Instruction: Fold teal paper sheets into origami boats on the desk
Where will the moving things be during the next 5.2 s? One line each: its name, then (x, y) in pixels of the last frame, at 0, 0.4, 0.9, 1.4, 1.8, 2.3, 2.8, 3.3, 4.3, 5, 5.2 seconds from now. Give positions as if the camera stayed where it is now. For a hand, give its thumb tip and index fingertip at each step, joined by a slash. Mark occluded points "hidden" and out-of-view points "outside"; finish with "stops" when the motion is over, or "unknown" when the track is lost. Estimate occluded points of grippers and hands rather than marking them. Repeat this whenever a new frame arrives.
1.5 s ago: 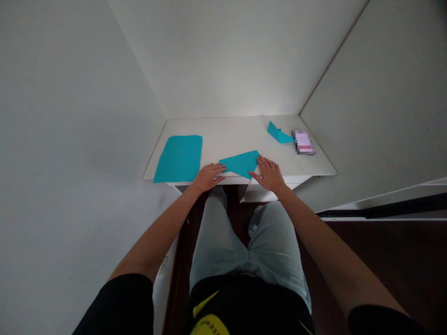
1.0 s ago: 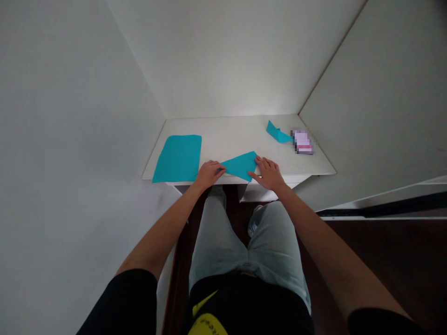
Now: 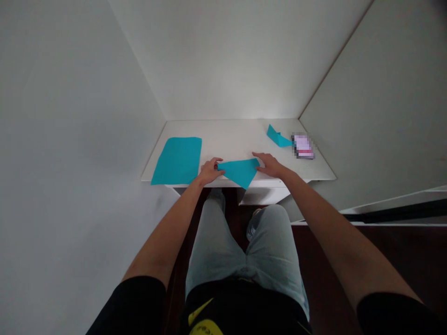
left hand: (223, 172)/(222, 162) (223, 171)/(224, 167) (222, 171)/(224, 164) (221, 169)/(220, 154) (219, 169)/(221, 157) (220, 171)/(226, 165) (221, 170)/(226, 164) (219, 171)/(225, 170) (228, 167)/(226, 162) (226, 171)/(227, 170) (229, 179)/(231, 175)
right hand: (255, 167)/(251, 153) (254, 169)/(247, 154) (257, 171)/(254, 155) (251, 175)/(249, 164) (254, 170)/(253, 169) (254, 177)/(247, 171) (260, 171)/(259, 165) (260, 174)/(254, 173) (258, 168)/(258, 164) (258, 170)/(258, 167) (259, 170)/(256, 169)

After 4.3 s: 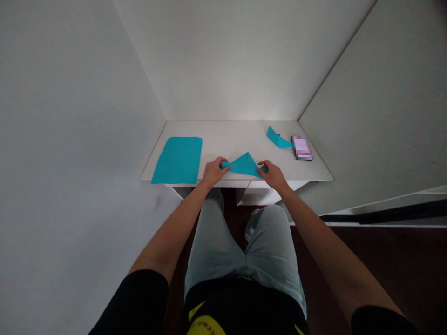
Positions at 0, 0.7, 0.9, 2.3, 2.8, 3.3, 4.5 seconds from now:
left hand: (228, 167)/(227, 162) (226, 171)/(227, 170) (229, 179)/(231, 175) (236, 170)/(231, 171) (236, 170)/(232, 170) (232, 171)/(234, 162) (234, 166)/(232, 168)
right hand: (258, 169)/(257, 165) (257, 170)/(257, 167) (258, 171)/(256, 170) (253, 161)/(255, 153) (252, 158)/(250, 150) (246, 169)/(236, 161) (256, 167)/(257, 167)

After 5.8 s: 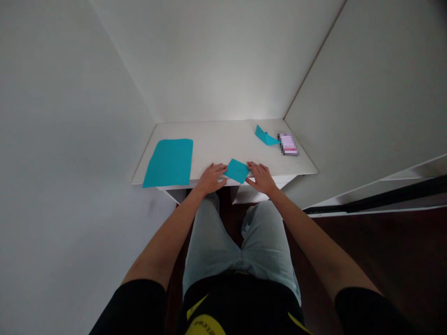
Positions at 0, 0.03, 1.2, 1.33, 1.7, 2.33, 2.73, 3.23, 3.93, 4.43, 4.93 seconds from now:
teal folded origami paper: (237, 171) (237, 172) (238, 171) (235, 171) (239, 171) (233, 164) (231, 158) (232, 160) (230, 162) (226, 164) (228, 165)
left hand: (224, 178)/(229, 170) (225, 181)/(229, 172) (228, 176)/(235, 170) (229, 176)/(235, 169) (230, 179)/(236, 168) (226, 166)/(225, 172) (227, 159)/(224, 159) (226, 162)/(224, 153) (227, 168)/(226, 154) (221, 158)/(224, 157) (225, 158)/(225, 161)
right hand: (245, 177)/(245, 167) (246, 177)/(245, 169) (247, 166)/(242, 166) (237, 172)/(234, 164) (246, 173)/(245, 162) (249, 169)/(247, 163) (229, 164)/(229, 163) (232, 162)/(232, 161) (228, 165)/(228, 159) (230, 163)/(229, 162) (229, 157)/(231, 163)

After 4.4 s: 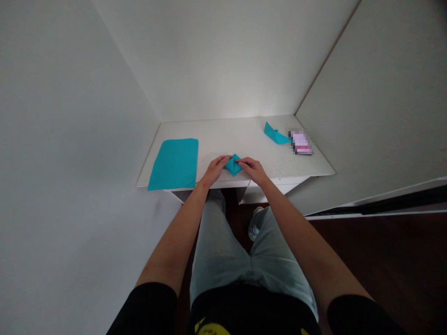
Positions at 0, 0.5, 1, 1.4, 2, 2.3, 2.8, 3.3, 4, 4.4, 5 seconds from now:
teal folded origami paper: (234, 165) (235, 166) (235, 168) (235, 162) (233, 158) (233, 160) (233, 163) (231, 163) (242, 163) (259, 151) (275, 140)
left hand: (228, 159)/(232, 158) (233, 159)/(233, 162) (234, 158)/(233, 161) (227, 154)/(228, 156) (210, 153)/(210, 155) (236, 176)/(237, 164) (239, 178)/(235, 163) (226, 170)/(222, 158) (227, 170)/(218, 157) stops
right hand: (239, 164)/(237, 163) (237, 158)/(239, 164) (237, 158)/(236, 164) (245, 152)/(244, 159) (251, 152)/(251, 157) (246, 154)/(248, 160) (247, 157)/(246, 152) (238, 175)/(241, 163) (253, 168)/(252, 158) (272, 157)/(272, 157) (235, 180)/(234, 172)

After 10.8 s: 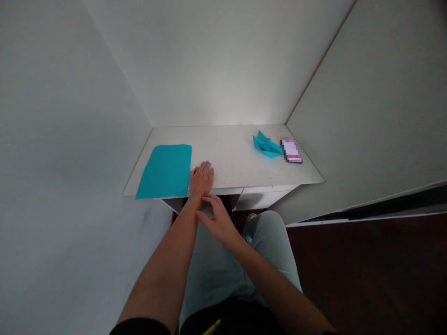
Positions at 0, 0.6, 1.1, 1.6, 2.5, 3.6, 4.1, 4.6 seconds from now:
teal rectangular paper sheet: (166, 171) (166, 171) (166, 171) (172, 172) hidden (233, 166) (235, 170) (238, 175)
left hand: (211, 169)/(212, 163) (211, 169)/(211, 163) (218, 173)/(213, 164) (184, 193)/(190, 181) unknown
right hand: (198, 216)/(199, 202) (199, 217)/(197, 211) (217, 223)/(219, 226) (246, 238)/(247, 242) (254, 217)/(254, 202) (227, 173)/(227, 164) (243, 172)/(240, 162) (249, 190)/(244, 179)

